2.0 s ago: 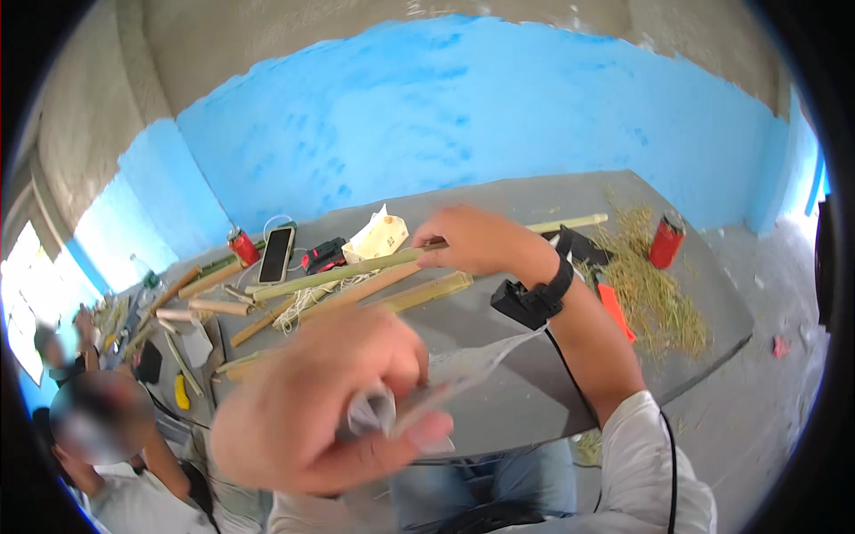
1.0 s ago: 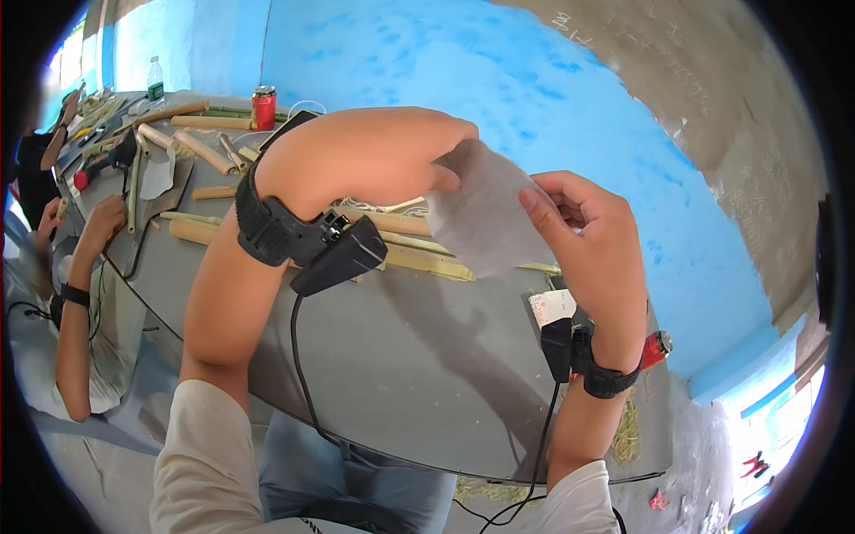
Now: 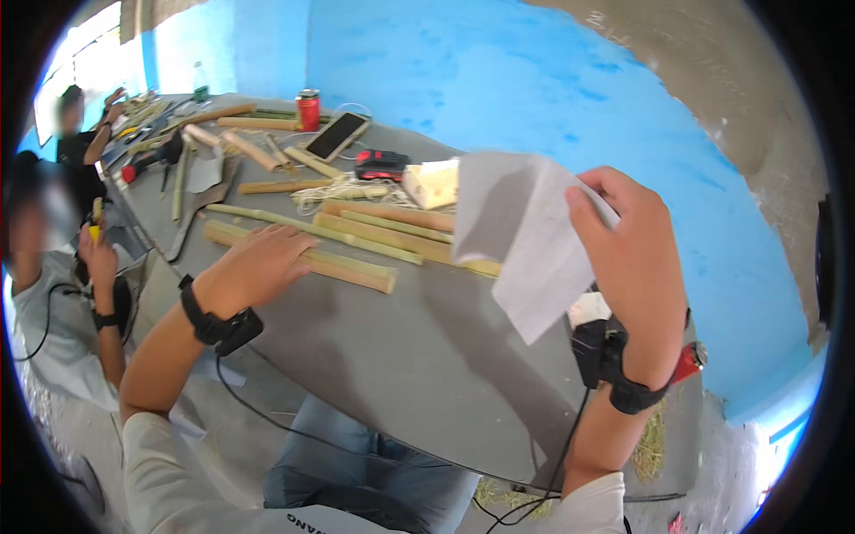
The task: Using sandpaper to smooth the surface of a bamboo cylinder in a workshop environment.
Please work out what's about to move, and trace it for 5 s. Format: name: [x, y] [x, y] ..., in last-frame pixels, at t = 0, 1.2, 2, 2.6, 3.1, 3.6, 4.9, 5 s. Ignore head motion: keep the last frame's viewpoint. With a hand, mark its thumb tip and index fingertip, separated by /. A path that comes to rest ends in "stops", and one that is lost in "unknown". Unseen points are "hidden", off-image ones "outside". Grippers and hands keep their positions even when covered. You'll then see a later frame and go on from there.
sandpaper sheet: [528, 240] [687, 209] [647, 191] [664, 239] [634, 214] [699, 222] [695, 214] [700, 222]
thick tan bamboo cylinder: [305, 259] [656, 123] [652, 226] [653, 184] [624, 154] [649, 195] [633, 248] [634, 247]
left hand: [303, 272]/[305, 244] [649, 153]/[595, 161] [624, 259]/[593, 230] [648, 231]/[598, 213] [619, 202]/[567, 184] [636, 236]/[582, 225] [649, 280]/[568, 275] [647, 278]/[566, 276]
right hand: [582, 197]/[586, 193] [786, 217]/[739, 154] [731, 171]/[693, 125] [773, 197]/[697, 114] [706, 194]/[685, 136] [761, 223]/[734, 159] [719, 234]/[714, 211] [722, 229]/[716, 205]

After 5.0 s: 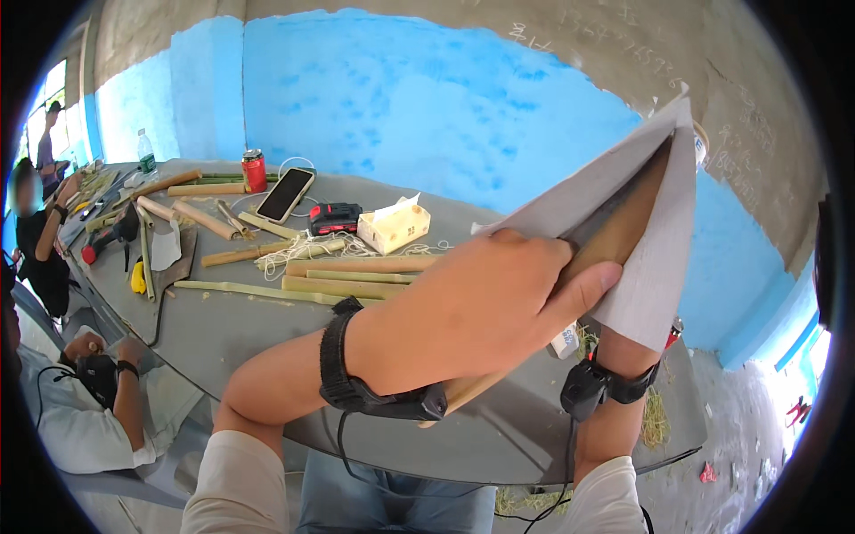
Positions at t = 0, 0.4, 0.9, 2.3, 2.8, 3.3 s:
sandpaper sheet: [648, 214] [642, 206] [533, 239] [506, 340] [518, 465] [456, 393]
thick tan bamboo cylinder: [590, 260] [569, 290] [525, 289] [436, 358] hidden hidden
left hand: [607, 284]/[534, 297] [536, 314]/[475, 316] [549, 173]/[519, 225] [540, 156]/[541, 196] [596, 182]/[553, 183] [563, 171]/[452, 256]
right hand: [670, 217]/[661, 194] [673, 163]/[647, 148] [557, 162]/[509, 171] [561, 207]/[474, 262] [536, 262]/[451, 310] [510, 280]/[432, 295]

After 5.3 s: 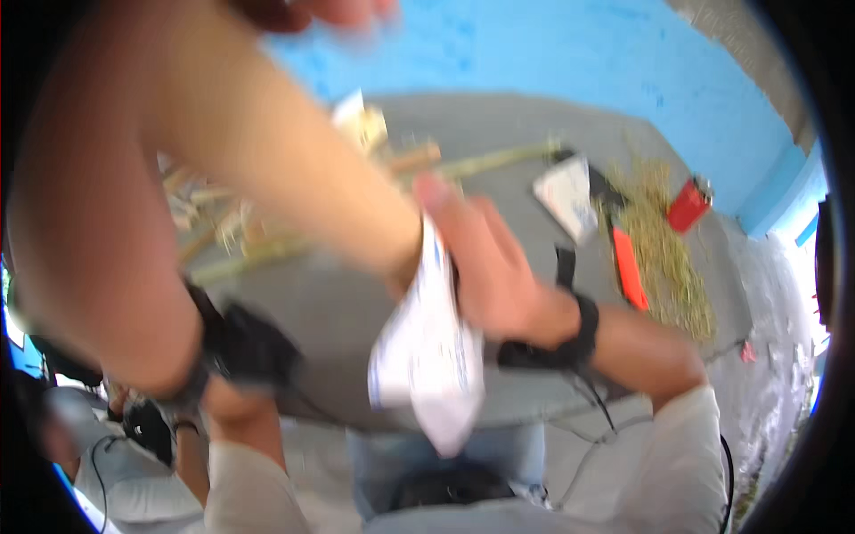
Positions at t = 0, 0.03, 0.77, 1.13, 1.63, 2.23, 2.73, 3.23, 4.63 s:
sandpaper sheet: [430, 340] [426, 329] [448, 325] [455, 329] [460, 337] [416, 437] [435, 366] [298, 312] [279, 301]
thick tan bamboo cylinder: [327, 194] [323, 171] [366, 212] [382, 216] [370, 196] [282, 246] [355, 260] hidden hidden
right hand: [412, 173]/[391, 261] [415, 169]/[394, 259] [433, 210]/[396, 260] [447, 221]/[404, 237] [451, 227]/[421, 264] [390, 174]/[318, 210] [402, 225]/[399, 293] [311, 181]/[297, 167] [434, 106]/[408, 58]

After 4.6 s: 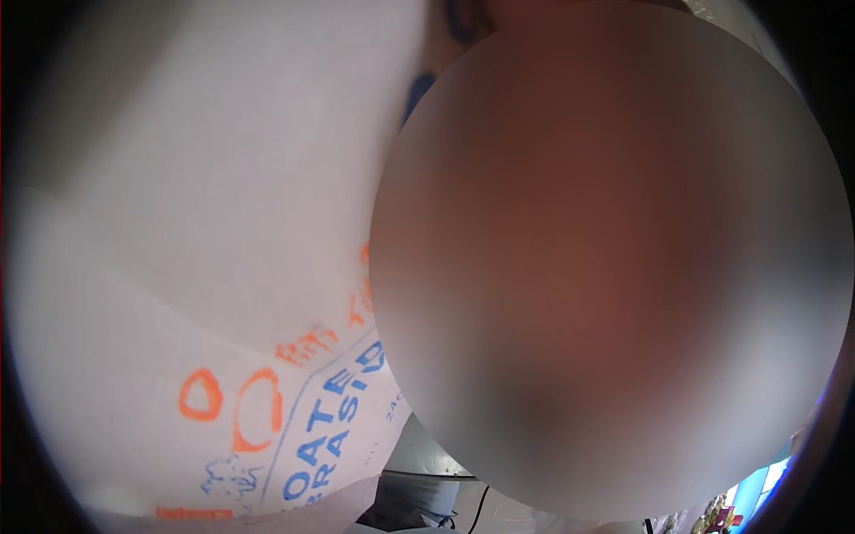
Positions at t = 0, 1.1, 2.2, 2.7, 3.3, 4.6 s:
sandpaper sheet: [214, 294] [681, 313] [357, 331] [436, 279] [558, 452] [521, 405]
thick tan bamboo cylinder: hidden [719, 25] outside [357, 91] hidden hidden
right hand: [551, 94]/[533, 22] [456, 2]/[365, 87] [424, 31]/[373, 30] [415, 68]/[354, 164] [476, 129]/[443, 133] [437, 159]/[382, 179]

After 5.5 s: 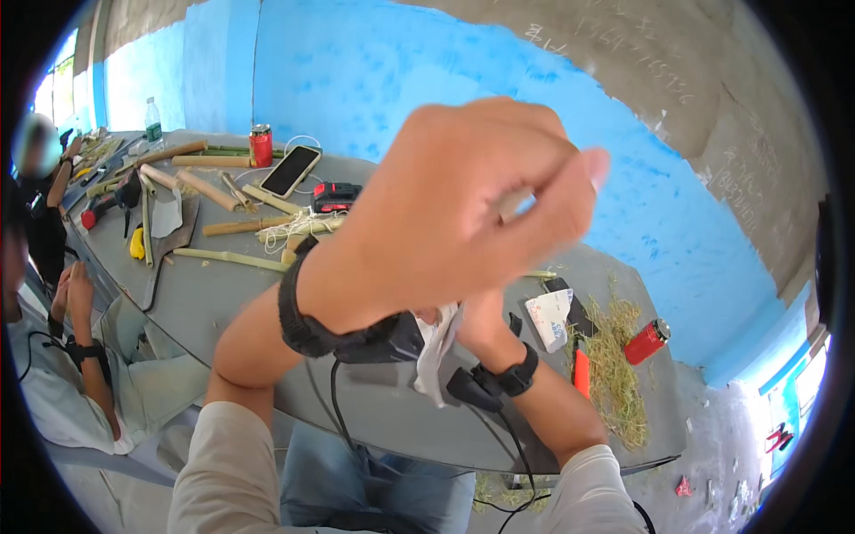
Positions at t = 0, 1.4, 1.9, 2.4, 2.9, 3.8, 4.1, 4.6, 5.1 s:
sandpaper sheet: [436, 350] [493, 479] [436, 341] [460, 373] [481, 446] [479, 426] [468, 413] [457, 393] [457, 394]
thick tan bamboo cylinder: [514, 204] hidden [478, 180] [514, 231] hidden hidden hidden [469, 235] [478, 239]
left hand: [575, 190]/[541, 215] [652, 332]/[602, 327] [552, 150]/[515, 187] [601, 194]/[550, 241] [647, 313]/[616, 318] [623, 303]/[582, 295] [632, 265]/[576, 275] [629, 208]/[544, 246] [630, 203]/[550, 248]
right hand: [469, 244]/[429, 255] [482, 248]/[426, 223] [431, 252]/[401, 271] [468, 252]/[417, 259] [447, 274]/[439, 251] [429, 300]/[436, 244] [442, 273]/[425, 224] [482, 234]/[410, 239] [468, 228]/[399, 236]

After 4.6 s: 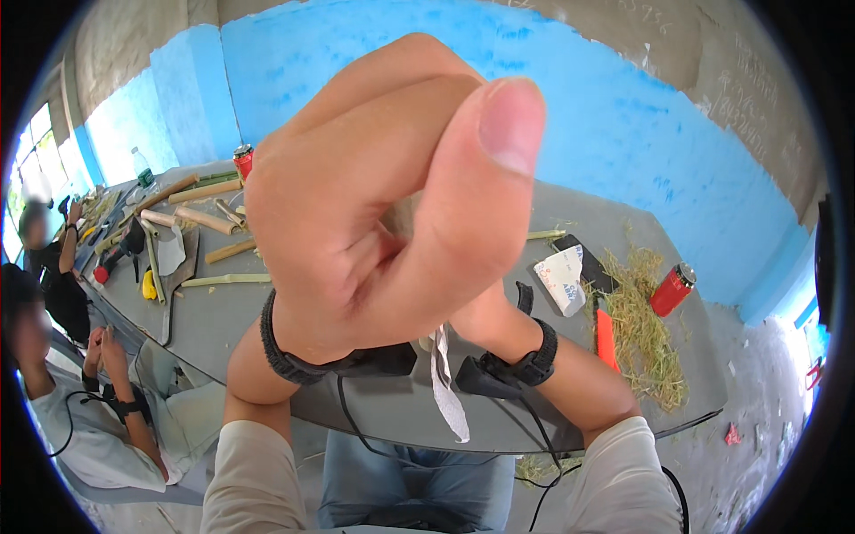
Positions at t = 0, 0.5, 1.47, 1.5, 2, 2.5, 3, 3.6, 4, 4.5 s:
sandpaper sheet: [445, 380] [447, 381] [441, 377] [438, 367] [435, 346] [436, 346] [487, 428] [461, 387] [437, 339] [489, 434]
thick tan bamboo cylinder: [402, 216] [415, 219] [386, 209] [384, 197] [392, 165] [394, 169] [412, 194] [436, 227] [390, 180] hidden
left hand: [503, 137]/[466, 213] [501, 130]/[472, 214] [460, 129]/[447, 210] [455, 114]/[443, 200] [440, 81]/[430, 163] [457, 88]/[437, 172] [519, 174]/[493, 205] [535, 173]/[489, 210] [471, 120]/[447, 173] [539, 189]/[500, 208]
right hand: [441, 210]/[371, 230] [425, 207]/[363, 230] [418, 206]/[368, 234] [418, 208]/[369, 236] [414, 215]/[370, 240] [422, 211]/[373, 244] [420, 284]/[412, 229] [441, 201]/[381, 240] [429, 199]/[378, 242] [440, 245]/[418, 208]

